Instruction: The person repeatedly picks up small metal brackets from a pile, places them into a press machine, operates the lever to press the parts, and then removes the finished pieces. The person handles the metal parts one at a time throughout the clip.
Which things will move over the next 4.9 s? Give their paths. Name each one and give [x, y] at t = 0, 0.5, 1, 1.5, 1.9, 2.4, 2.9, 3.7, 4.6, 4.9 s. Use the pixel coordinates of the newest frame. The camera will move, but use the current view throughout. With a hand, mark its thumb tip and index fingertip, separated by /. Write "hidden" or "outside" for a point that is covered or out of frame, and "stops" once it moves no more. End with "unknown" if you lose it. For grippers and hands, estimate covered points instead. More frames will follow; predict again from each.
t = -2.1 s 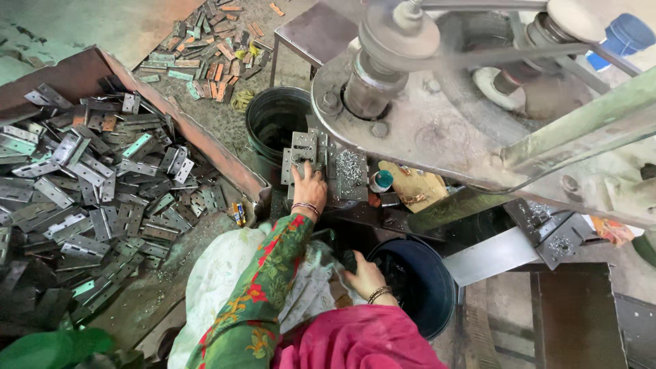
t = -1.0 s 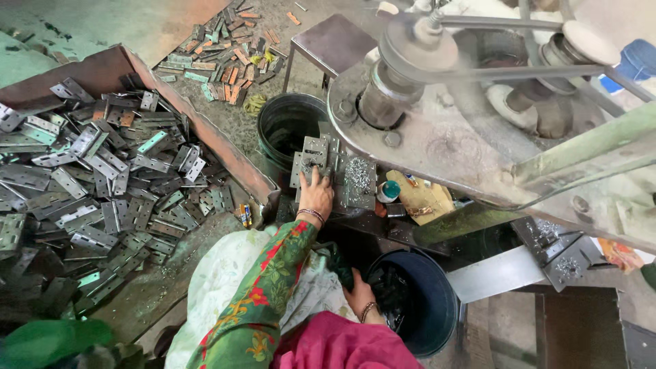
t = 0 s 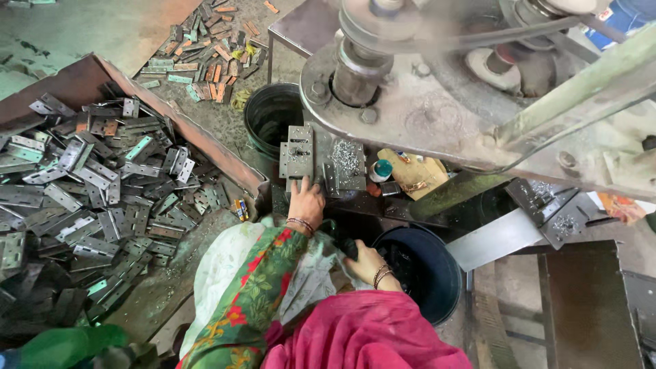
cloth-wrapped lever handle: [348, 248] [350, 252] [350, 256] [349, 254] [348, 253] [340, 258] [347, 258] [345, 263] [357, 258] [352, 258]
steel hinge bracket: [325, 181] [329, 190] [347, 192] [324, 183] [325, 172] [324, 170] [328, 159] [316, 154] hidden hidden
left hand: [320, 201]/[318, 197] [324, 209]/[323, 201] [330, 196]/[331, 190] [318, 188]/[313, 179] [325, 186]/[321, 185] [325, 186]/[322, 185] [324, 180]/[321, 179] [324, 177]/[318, 173] [198, 222]/[194, 215] [198, 224]/[189, 212]
right hand: [346, 258]/[356, 241] [346, 261]/[357, 244] [362, 196]/[365, 189] [326, 209]/[325, 196] [348, 269]/[356, 241] [341, 273]/[350, 249] [343, 272]/[350, 252] [348, 273]/[356, 252] [360, 273]/[370, 254] [355, 272]/[363, 254]

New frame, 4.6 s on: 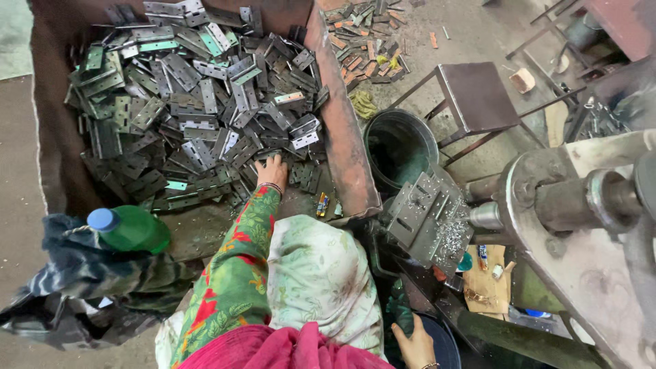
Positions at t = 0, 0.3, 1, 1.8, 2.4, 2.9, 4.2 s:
cloth-wrapped lever handle: [401, 311] [399, 309] [406, 305] [384, 302] [381, 301] [388, 304] [401, 306]
steel hinge bracket: [270, 157] [270, 155] [436, 231] [426, 218] [435, 204] [439, 196] [424, 229]
left hand: [282, 177]/[283, 168] [281, 178]/[280, 163] [426, 253]/[437, 250] [418, 231]/[415, 226] [427, 217]/[422, 211] [429, 208]/[426, 205] [412, 244]/[406, 235]
right hand: [394, 325]/[410, 313] [393, 322]/[407, 310] [396, 312]/[411, 302] [379, 315]/[396, 303] [376, 310]/[394, 297] [381, 313]/[400, 300] [392, 311]/[408, 300]

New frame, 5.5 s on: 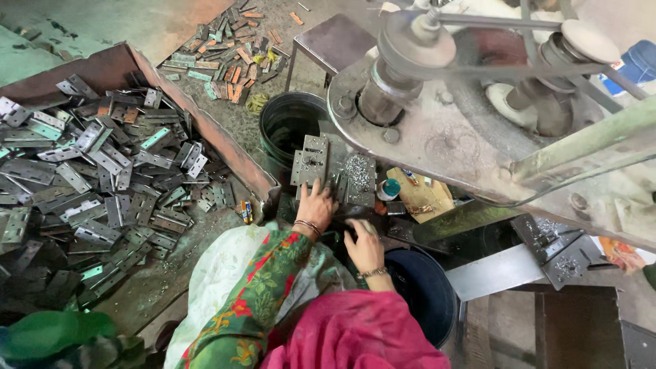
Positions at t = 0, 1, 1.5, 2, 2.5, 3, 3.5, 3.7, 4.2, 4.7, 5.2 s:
steel hinge bracket: [337, 189] [338, 164] [343, 155] hidden hidden hidden hidden hidden hidden hidden hidden
steel hinge bracket: hidden hidden hidden hidden [183, 199] [222, 181] [319, 173] [331, 189] [336, 180] [336, 179] [337, 166]
left hand: [334, 203]/[328, 197] [335, 181]/[332, 178] [341, 174]/[338, 172] [267, 172]/[264, 167] [193, 217]/[195, 213] [222, 195]/[224, 174] [323, 186]/[323, 172] [335, 204]/[326, 197] [336, 191]/[331, 191] stops
right hand: [346, 232]/[349, 221] [340, 279]/[350, 258] [344, 279]/[354, 258] [355, 276]/[367, 257] [357, 275]/[366, 258] [350, 275]/[361, 256] [347, 273]/[358, 254] [345, 273]/[357, 255] [347, 275]/[359, 259] [343, 282]/[352, 258] [338, 282]/[349, 261]

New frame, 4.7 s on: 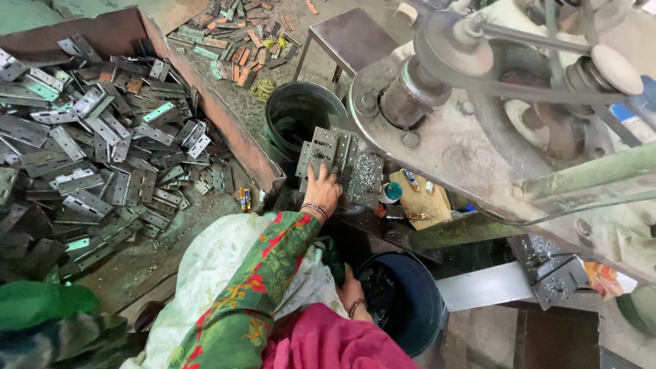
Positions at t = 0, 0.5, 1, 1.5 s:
steel hinge bracket: [340, 177] [343, 164] [345, 156] [337, 176]
left hand: [338, 191]/[335, 188] [337, 186]/[333, 183] [338, 177]/[336, 172] [332, 191]/[329, 186]

